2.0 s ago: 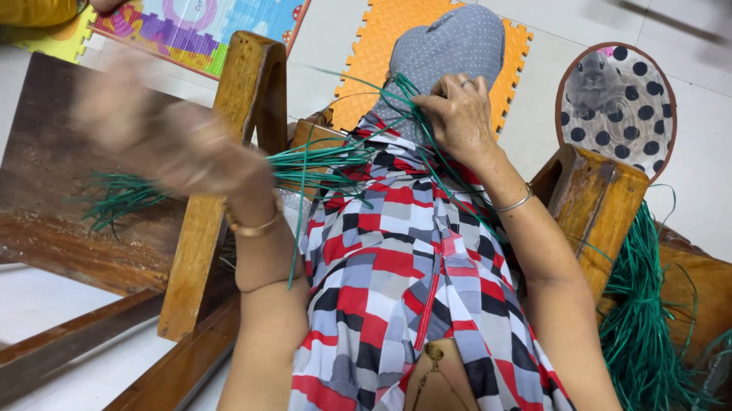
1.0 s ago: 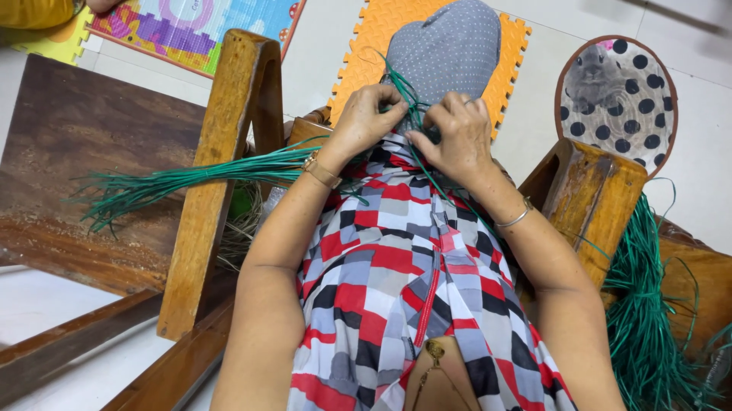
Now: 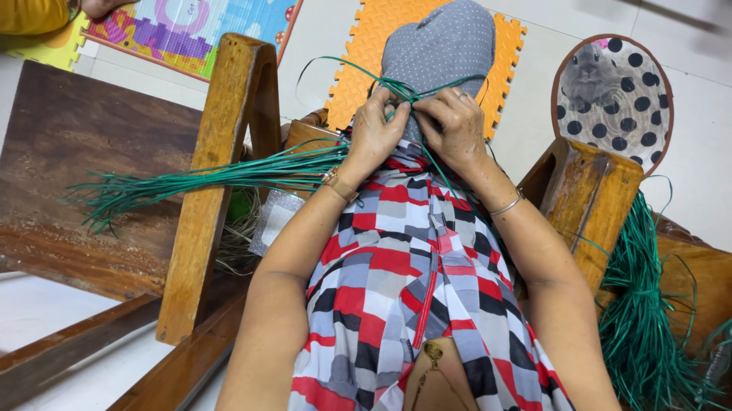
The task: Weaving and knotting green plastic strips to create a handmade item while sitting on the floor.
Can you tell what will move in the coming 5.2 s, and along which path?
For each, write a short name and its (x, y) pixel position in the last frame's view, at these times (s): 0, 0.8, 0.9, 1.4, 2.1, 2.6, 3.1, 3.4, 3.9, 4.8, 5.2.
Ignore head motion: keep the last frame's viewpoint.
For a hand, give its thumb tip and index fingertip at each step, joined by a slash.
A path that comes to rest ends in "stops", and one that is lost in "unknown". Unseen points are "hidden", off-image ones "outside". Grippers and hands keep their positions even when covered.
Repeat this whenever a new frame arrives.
partly woven green plastic strip piece: (411, 99) (400, 96) (400, 94) (415, 99) (425, 96) (427, 96) (429, 98) (429, 99) (426, 100) stops
left hand: (405, 107)/(404, 106) (408, 107)/(402, 110) (407, 106)/(404, 105) (409, 99)/(411, 99) (418, 99)/(419, 94) (422, 100)/(425, 97) (422, 100)/(425, 97) (422, 98)/(425, 94) (420, 101)/(424, 98) (414, 104)/(412, 106) (413, 105)/(412, 106)
right hand: (417, 111)/(416, 108) (411, 97)/(411, 92) (412, 94)/(415, 91) (422, 116)/(423, 117) (438, 115)/(438, 112) (431, 108)/(431, 106) (435, 107)/(433, 107) (438, 112)/(434, 106) (430, 114)/(433, 111) (523, 18)/(529, 26) (460, 87)/(468, 59)

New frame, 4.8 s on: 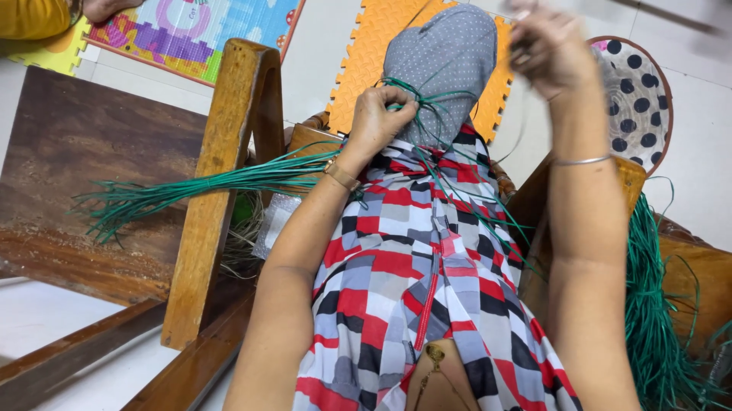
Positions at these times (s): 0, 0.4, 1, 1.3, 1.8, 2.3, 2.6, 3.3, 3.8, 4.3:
partly woven green plastic strip piece: (421, 102) (421, 100) (424, 99) (424, 101) (423, 104) (425, 96) (426, 103) (433, 109) (419, 122) (424, 111)
left hand: (413, 106)/(410, 108) (412, 107)/(411, 108) (416, 100)/(414, 98) (417, 103)/(416, 101) (417, 105)/(416, 109) (408, 103)/(419, 97) (405, 114)/(415, 62) (419, 118)/(432, 92) (417, 120)/(435, 105) (404, 101)/(409, 84)
right hand: (519, 19)/(525, 26) (457, 88)/(465, 60) (428, 116)/(430, 108) (428, 120)/(431, 112) (426, 122)/(430, 110) (426, 124)/(431, 103) (429, 130)/(428, 113) (440, 140)/(440, 84) (433, 137)/(426, 123) (427, 121)/(436, 118)

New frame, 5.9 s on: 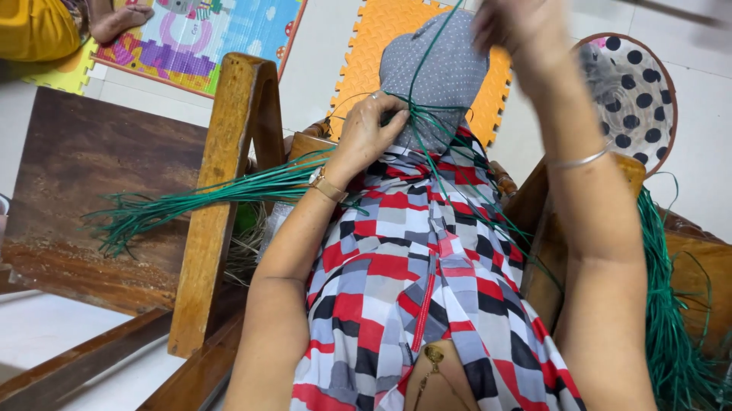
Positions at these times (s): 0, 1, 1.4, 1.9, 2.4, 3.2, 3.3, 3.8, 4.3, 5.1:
partly woven green plastic strip piece: (414, 110) (404, 110) (405, 113) (412, 110) (413, 106) (426, 118) (422, 118) (425, 115) (418, 115) (413, 116)
left hand: (404, 116)/(402, 116) (390, 105)/(377, 99) (399, 118)/(401, 117) (403, 119)/(399, 123) (407, 117)/(402, 119) (417, 112)/(422, 106) (411, 106)/(411, 102) (337, 77)/(338, 57) (400, 108)/(413, 101) (408, 126)/(404, 120)

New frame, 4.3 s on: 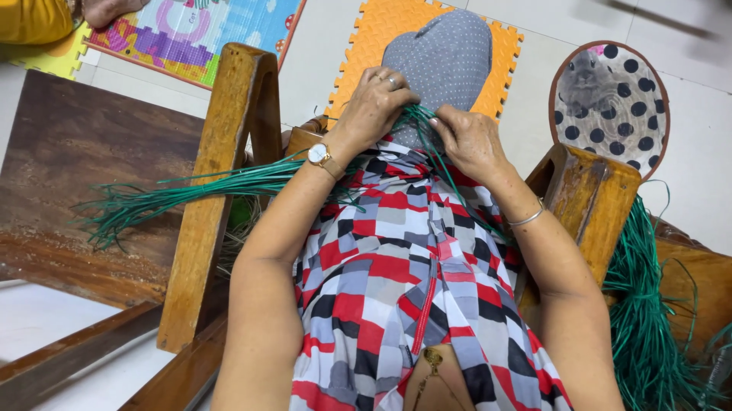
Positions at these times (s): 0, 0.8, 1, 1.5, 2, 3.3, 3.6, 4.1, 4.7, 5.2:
left hand: (402, 105)/(415, 100) (410, 124)/(405, 118) (410, 119)/(410, 117) (407, 116)/(406, 115) (405, 119)/(403, 119) (399, 107)/(400, 110) (402, 111)/(397, 110) (403, 110)/(399, 103) (392, 109)/(364, 129) (234, 54)/outside
right hand: (437, 123)/(445, 130) (420, 130)/(427, 123) (424, 127)/(428, 125) (425, 115)/(433, 122) unknown

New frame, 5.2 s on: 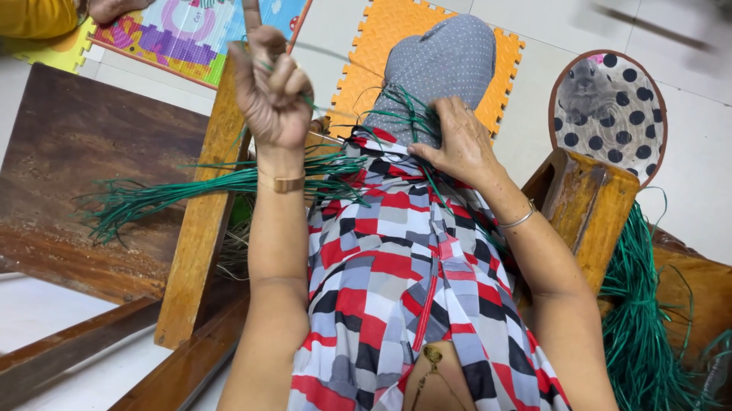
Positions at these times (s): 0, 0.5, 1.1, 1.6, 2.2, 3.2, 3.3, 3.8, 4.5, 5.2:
partly woven green plastic strip piece: (417, 115) (411, 121) (415, 113) (419, 120) (423, 119) (423, 124) (423, 124) (434, 128) (445, 108) (435, 108)
left hand: (244, 53)/outside (399, 121)/(396, 113) (403, 115)/(404, 113) (427, 162)/(412, 77) (427, 139)/(433, 92) (400, 132)/(418, 113) (404, 133)/(419, 114) (423, 139)/(437, 103) (468, 126)/(449, 134) (442, 72)/(448, 92)
right hand: (411, 148)/(431, 110) (416, 142)/(433, 143) (436, 114)/(433, 126) (433, 153)/(441, 125) (438, 150)/(430, 114) (516, 120)/(522, 121) (532, 137)/(531, 112) (555, 95)/(557, 99) (509, 51)/(501, 31) (459, 208)/(469, 202)

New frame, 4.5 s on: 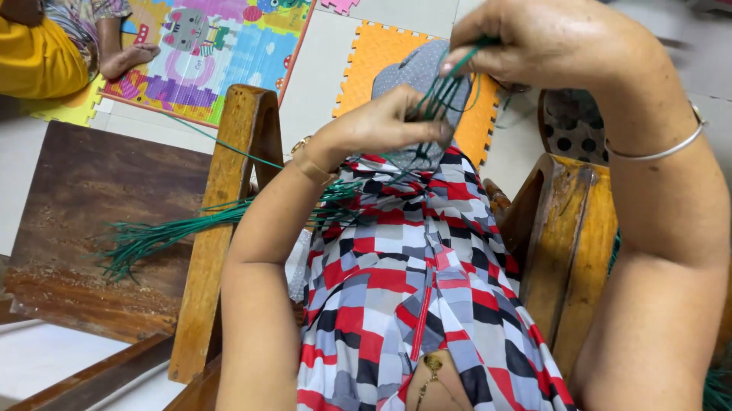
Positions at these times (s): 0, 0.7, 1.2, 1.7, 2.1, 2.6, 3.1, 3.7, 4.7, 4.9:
partly woven green plastic strip piece: (423, 123) (418, 124) (431, 126) (427, 123) (408, 126) (411, 112) (418, 49) (385, 95) (386, 134) (388, 136)
left hand: (445, 138)/(430, 146) (420, 92)/(429, 109) (434, 102)/(442, 115) (442, 96)/(439, 114) (424, 93)/(427, 103) (424, 76)/(423, 87) (360, 8)/(366, 32) (280, 31)/(300, 34) (375, 130)/(380, 117) (379, 129)/(384, 120)
right hand: (473, 68)/(464, 51) (447, 214)/(458, 209) (471, 88)/(466, 50) (406, 54)/(433, 25) (420, 137)/(411, 100) (426, 146)/(414, 126) (476, 85)/(471, 81) (541, 169)/(532, 167) (418, 156)/(416, 133) (400, 144)/(393, 132)

